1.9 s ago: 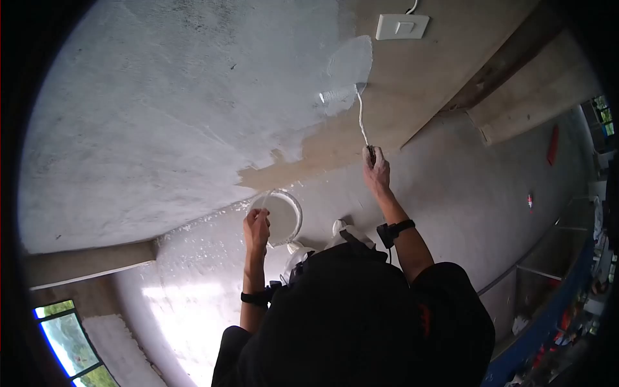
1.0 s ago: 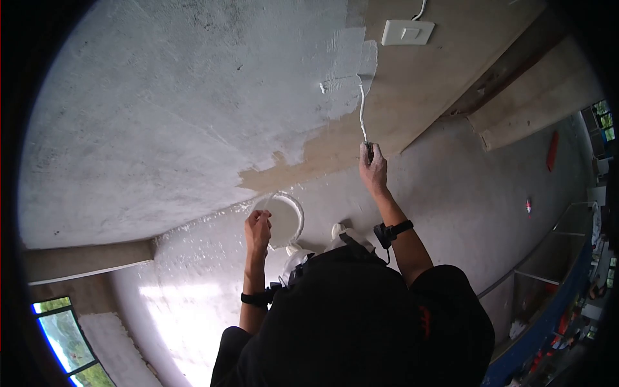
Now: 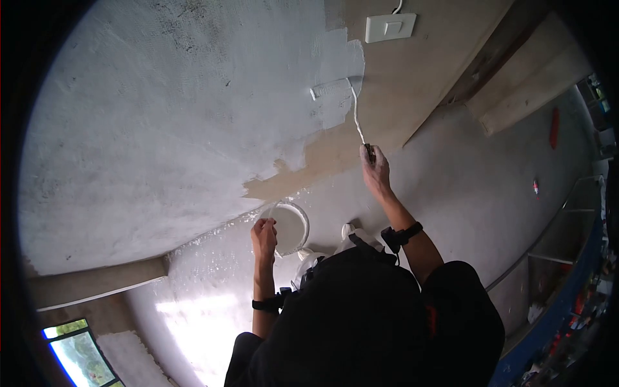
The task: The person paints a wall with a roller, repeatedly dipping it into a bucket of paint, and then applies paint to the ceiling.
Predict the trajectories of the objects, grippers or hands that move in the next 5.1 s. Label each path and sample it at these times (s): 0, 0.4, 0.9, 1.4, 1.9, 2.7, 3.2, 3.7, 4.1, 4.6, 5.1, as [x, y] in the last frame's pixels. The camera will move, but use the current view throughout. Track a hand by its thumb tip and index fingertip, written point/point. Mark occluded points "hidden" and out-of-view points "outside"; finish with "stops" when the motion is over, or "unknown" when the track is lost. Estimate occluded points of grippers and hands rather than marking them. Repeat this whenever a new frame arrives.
small white paint roller: [356, 104] [374, 52] hidden hidden outside hidden hidden outside outside hidden hidden
white paint bucket: [285, 227] [276, 225] [250, 239] [237, 242] [230, 237] [229, 232] [228, 229] [239, 231] [239, 230] [234, 224] [233, 220]
left hand: [270, 219]/[275, 223] [259, 217]/[264, 221] [236, 227]/[239, 231] [222, 230]/[226, 234] [215, 228]/[219, 231] [209, 228]/[216, 225] [212, 230]/[218, 227] [220, 224]/[226, 223] [221, 226]/[227, 223] [215, 224]/[222, 222] [216, 220]/[222, 217]
right hand: [363, 148]/[366, 154] [381, 107]/[382, 116] outside outside [383, 46]/[390, 54] unknown

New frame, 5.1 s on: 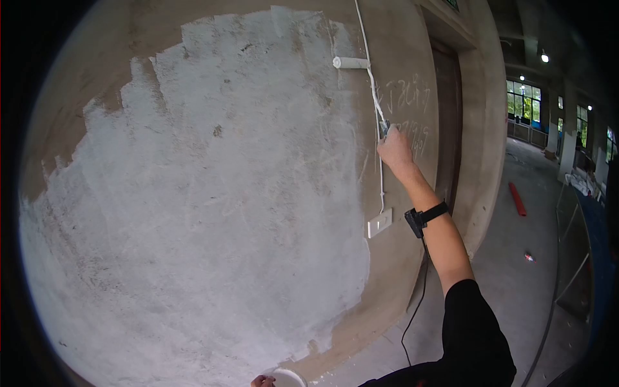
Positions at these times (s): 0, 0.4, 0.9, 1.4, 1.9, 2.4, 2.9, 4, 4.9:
small white paint roller: [373, 89] [380, 173] [363, 137] [339, 29] [354, 96] [368, 214] [366, 289] [365, 179] [371, 264]
white paint bucket: [285, 380] [294, 379] [289, 383] [279, 382] [281, 386] outside outside outside outside
left hand: [269, 380]/[274, 379] [275, 374]/[280, 375] [272, 377]/[275, 378] [264, 386]/[269, 385] outside/[269, 385] [272, 381]/[275, 385] [276, 384]/outside [277, 384]/outside [285, 380]/[286, 384]
right hand: [385, 140]/[390, 134] [388, 219]/[395, 214] [379, 175]/[385, 185] [350, 58]/[364, 69] [365, 135]/[378, 145] [377, 251]/[387, 255] [376, 312]/[385, 315] [373, 216]/[381, 221] [382, 291]/[390, 293]

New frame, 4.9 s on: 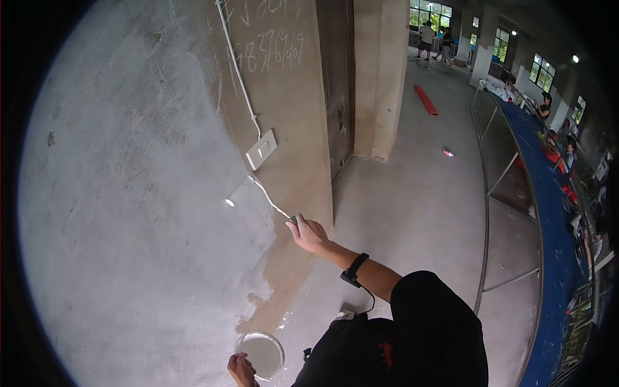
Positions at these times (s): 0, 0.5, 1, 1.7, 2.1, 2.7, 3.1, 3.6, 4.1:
small white paint roller: [267, 197] [271, 208] [275, 219] [276, 204] [266, 179] [277, 201] [279, 204] [290, 233] [255, 202]
right hand: [289, 223]/[299, 222] [292, 236]/[300, 235] [294, 242]/[304, 242] [293, 229]/[301, 230] [284, 212]/[292, 213] [296, 228]/[305, 228] [298, 229]/[307, 230] [309, 250]/[319, 249] [274, 232]/[283, 232]

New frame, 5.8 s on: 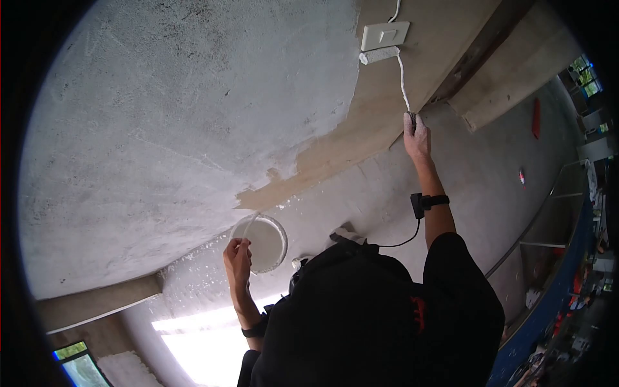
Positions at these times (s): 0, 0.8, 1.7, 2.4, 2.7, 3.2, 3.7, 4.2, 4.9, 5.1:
small white paint roller: [402, 74] [397, 77] [390, 83] [370, 124] [375, 95] [363, 131] [362, 134] [377, 87] [348, 141] [350, 133]
white paint bucket: hidden [265, 241] [281, 231] [277, 234] [280, 234] [275, 236] [273, 238] [272, 236] [260, 243] [260, 245]
right hand: [406, 114]/[408, 119] [396, 119]/[401, 127] [392, 126]/[398, 133] [379, 155]/[386, 161] [382, 137]/[390, 143] [370, 161]/[379, 166] [371, 164]/[378, 170] [384, 133]/[390, 141] [357, 160]/[368, 167] [360, 155]/[369, 163]

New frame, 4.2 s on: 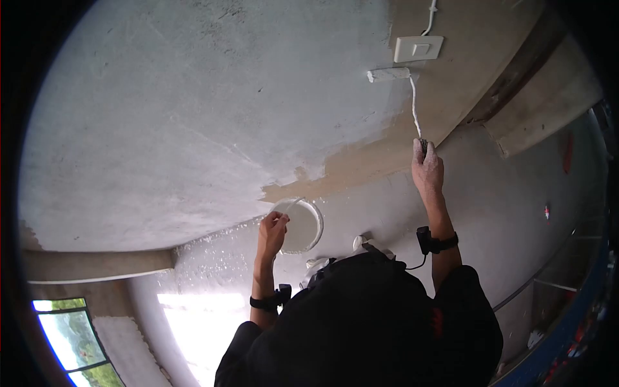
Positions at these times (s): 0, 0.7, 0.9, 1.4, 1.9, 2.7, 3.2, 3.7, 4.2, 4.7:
small white paint roller: [414, 98] [382, 149] [385, 141] [392, 126] [375, 154] [311, 238] [312, 239] [308, 236] [316, 237] [316, 237]
white paint bucket: [296, 225] [284, 230] [283, 233] [286, 228] [286, 227] [289, 241] [293, 250] [286, 247] [299, 244] [294, 241]
left hand: [286, 216]/[288, 222] [274, 223]/[277, 230] [274, 225]/[277, 231] [277, 222]/[279, 227] [276, 219]/[279, 224] [289, 228]/[292, 234] [290, 235]/[293, 240] [289, 235]/[292, 233] [300, 234]/[304, 232] [290, 229]/[295, 229]
right hand: [416, 142]/[421, 151] [388, 168]/[398, 177] [392, 164]/[399, 173] [398, 158]/[405, 164] [383, 174]/[393, 176] [330, 252]/[345, 250] [332, 251]/[335, 248] [324, 246]/[331, 243] [335, 251]/[337, 249] [333, 253]/[342, 253]

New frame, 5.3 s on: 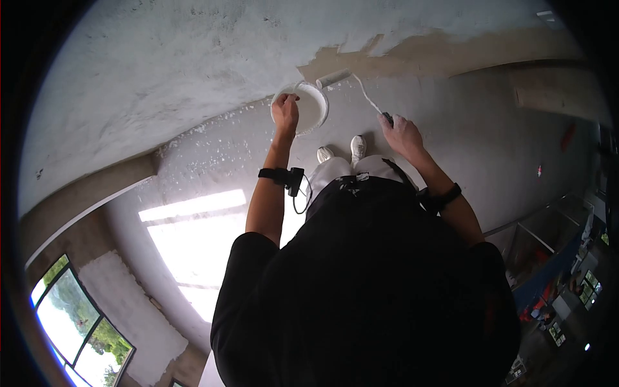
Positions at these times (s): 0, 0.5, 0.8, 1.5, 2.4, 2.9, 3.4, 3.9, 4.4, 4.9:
small white paint roller: [363, 90] [346, 64] [344, 64] [348, 57] [310, 82] [321, 64] [315, 77] [306, 86] [308, 76] [309, 78]
white paint bucket: [301, 107] [274, 148] [264, 165] [268, 167] [278, 177] [282, 175] [284, 175] [283, 177] [283, 174] [282, 171]
left hand: [293, 96]/[297, 100] [263, 145]/[268, 150] [260, 168]/[264, 173] [269, 175]/[271, 178] [283, 184]/[285, 186] [286, 183]/[288, 184] [289, 182]/[290, 184] [289, 184]/[290, 187] [289, 181]/[291, 183] [289, 179]/[290, 182]
right hand: [380, 117]/[393, 125] [353, 98]/[354, 91] [349, 99]/[350, 90] [355, 83]/[354, 95] [320, 96]/[323, 105] [335, 83]/[337, 95] [326, 90]/[330, 101] [314, 96]/[318, 104] [320, 87]/[324, 97] [320, 90]/[324, 100]

